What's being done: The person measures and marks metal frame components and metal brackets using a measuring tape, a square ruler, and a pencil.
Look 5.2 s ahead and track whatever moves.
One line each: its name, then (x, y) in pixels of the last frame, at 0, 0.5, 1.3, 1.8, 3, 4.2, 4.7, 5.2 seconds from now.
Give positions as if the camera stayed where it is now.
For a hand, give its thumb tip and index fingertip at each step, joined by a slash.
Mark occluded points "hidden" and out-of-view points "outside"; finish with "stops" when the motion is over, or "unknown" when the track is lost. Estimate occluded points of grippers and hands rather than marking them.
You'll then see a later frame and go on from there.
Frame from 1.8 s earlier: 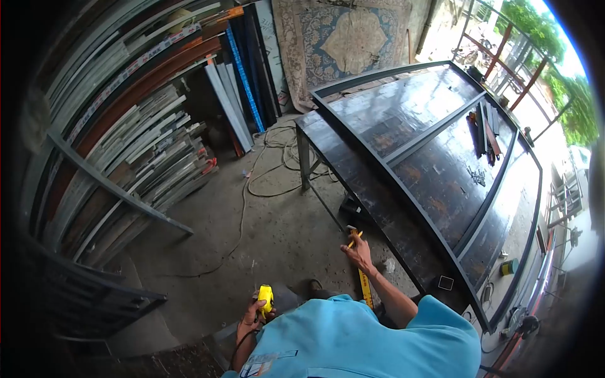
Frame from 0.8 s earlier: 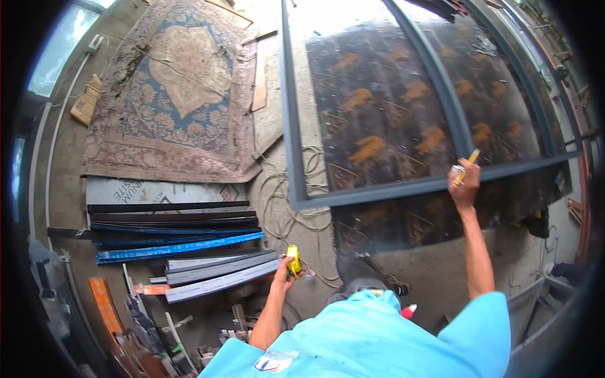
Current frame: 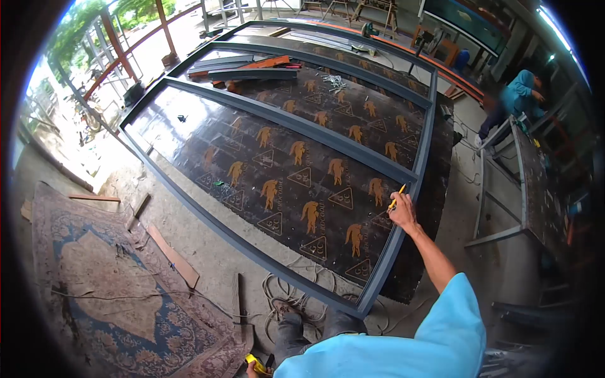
yellow tape measure: (254, 364) (177, 248) (209, 153) (216, 135) (256, 125) (235, 110) stops
yellow pencil: (396, 198) (372, 218) (283, 191) (237, 144) (372, 153) (322, 127) (317, 113) (300, 110)
left hand: (253, 361)/(255, 358) (185, 253)/(167, 238) (210, 164)/(211, 133) (208, 140)/(222, 114) (269, 135)/(264, 139) (247, 101)/(249, 102) (240, 105)/(248, 103) (239, 106)/(248, 104)
right hand: (391, 209)/(394, 198) (359, 227)/(366, 219) (278, 195)/(279, 191) (225, 142)/(233, 142) (358, 150)/(365, 151) (320, 126)/(320, 124) (313, 112)/(309, 112) (296, 108)/(292, 110)

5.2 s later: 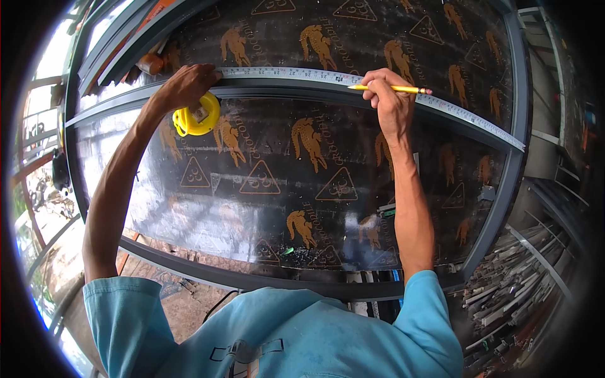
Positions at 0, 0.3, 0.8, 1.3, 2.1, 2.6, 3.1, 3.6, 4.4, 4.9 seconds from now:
yellow tape measure: (197, 114) (195, 115) (195, 114) (195, 114) (211, 103) (218, 95) (289, 195) (290, 238) (214, 207) (214, 207)
yellow pencil: (390, 89) (392, 86) (389, 88) (390, 87) (410, 256) (412, 247) (430, 263) (434, 261) (336, 157) (418, 147)
metal combination square: (389, 208) (389, 208) (389, 208) (389, 208) (411, 201) (412, 193) (429, 219) (459, 196) (338, 93) (327, 107)
left hand: (201, 98)/(216, 81) (209, 84)/(216, 79) (210, 83)/(214, 79) (200, 105)/(216, 78) (217, 77)/(218, 76) (218, 71)/(216, 70) (323, 196)/(312, 181) (302, 231)/(297, 222) (297, 130)/(316, 84) (302, 108)/(345, 83)
right hand: (375, 81)/(363, 86) (378, 78)/(366, 86) (373, 77)/(365, 84) (370, 77)/(366, 82) (411, 246)/(423, 239) (407, 241)/(421, 236) (429, 264)/(437, 256) (431, 258)/(445, 244) (328, 151)/(343, 137) (411, 132)/(409, 121)

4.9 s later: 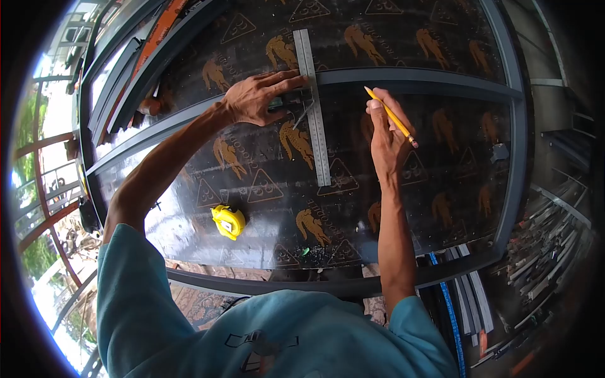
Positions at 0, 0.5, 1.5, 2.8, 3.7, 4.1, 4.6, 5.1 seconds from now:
yellow pencil: (391, 116) (360, 88) (351, 91) (349, 92) (346, 91) (345, 97) (410, 196) (409, 198)
metal combination square: (310, 107) (310, 108) (311, 109) (312, 112) (313, 110) (313, 111) (328, 136) (323, 212)
left hand: (280, 112)/(308, 79) (287, 117)/(309, 78) (287, 116)/(309, 79) (286, 121)/(307, 80) (285, 115)/(308, 80) (285, 111)/(308, 78) (303, 162)/(317, 136) (322, 252)/(305, 228)
right hand: (377, 102)/(375, 93) (350, 76)/(340, 68) (335, 83)/(327, 79) (331, 86)/(327, 89) (328, 87)/(322, 79) (337, 91)/(329, 89) (404, 194)/(413, 179) (403, 195)/(409, 182)

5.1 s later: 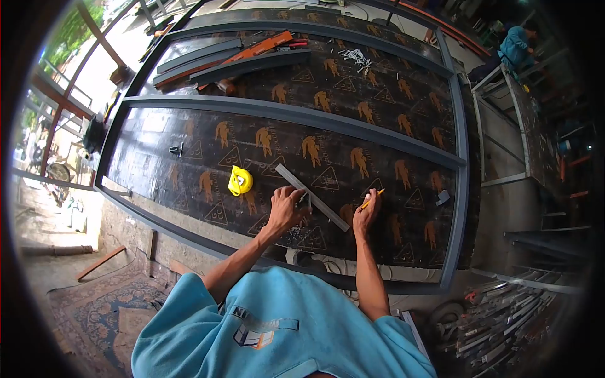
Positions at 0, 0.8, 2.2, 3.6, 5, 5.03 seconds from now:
yellow pencil: (372, 199) hidden (336, 132) stops
small metal bracket: (177, 149) (177, 149) (318, 141) (315, 147) (321, 142) (322, 142)
left hand: (307, 210)/(303, 189) (54, 164)/(57, 149) (333, 114)/(333, 113) stops
right hand: (368, 195)/(373, 189) (358, 206)/(366, 205) (324, 122)/(340, 123) stops

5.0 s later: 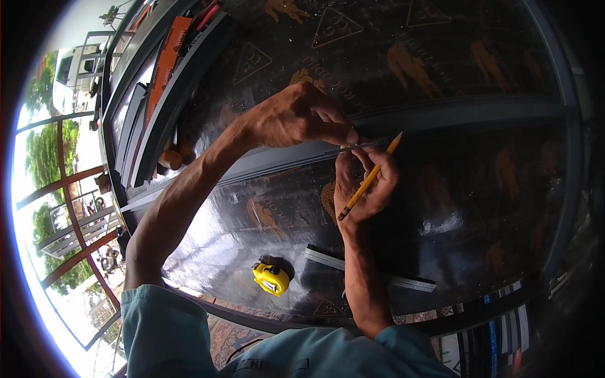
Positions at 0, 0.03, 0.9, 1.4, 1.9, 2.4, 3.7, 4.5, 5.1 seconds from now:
yellow tape measure: (271, 278) (271, 278) (271, 278) (271, 278) (271, 278) (271, 278) (271, 278) (269, 273) (195, 311)
yellow pencil: (371, 176) (370, 176) (372, 180) (365, 180) (383, 193) (336, 194) (386, 288) (272, 293) (193, 325)
small metal bracket: (352, 145) (352, 145) (359, 134) (358, 134) (360, 135) (355, 134) (345, 139) (224, 262) (224, 262)
left hand: (350, 140)/(347, 126) (351, 140)/(347, 126) (348, 138)/(364, 111) (353, 145)/(346, 121) (352, 136)/(344, 122) (351, 131)/(349, 121) (331, 145)/(335, 111) (201, 295)/(199, 278) (185, 318)/(187, 307)
right hand: (339, 155)/(371, 149) (340, 156)/(372, 150) (346, 158)/(367, 152) (343, 155)/(359, 148) (366, 173)/(380, 163) (324, 179)/(328, 167) (375, 282)/(383, 270) (254, 282)/(269, 280) (182, 327)/(190, 308)

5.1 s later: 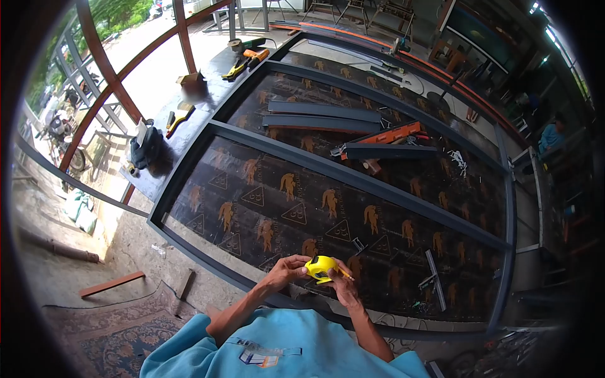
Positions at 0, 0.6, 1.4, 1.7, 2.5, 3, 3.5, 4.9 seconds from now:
yellow tape measure: (320, 268) (287, 239) (362, 91) (336, 77) (399, 99) (403, 112) (402, 111) (325, 154)
yellow pencil: (344, 273) (295, 226) hidden hidden hidden hidden hidden (376, 168)
left hand: (306, 269)/(311, 260) (273, 234)/(276, 226) (262, 100)/(257, 97) (264, 103)/(259, 98) (261, 106)/(260, 100) (258, 111)/(261, 102) (259, 112)/(261, 104) (195, 111)/(197, 114)
right hand: (330, 270)/(327, 260) (279, 223)/(278, 225) (348, 86)/(352, 91) (324, 74)/(327, 77) (386, 93)/(394, 92) (394, 101)/(400, 103) (394, 100)/(400, 103) (357, 176)/(365, 186)

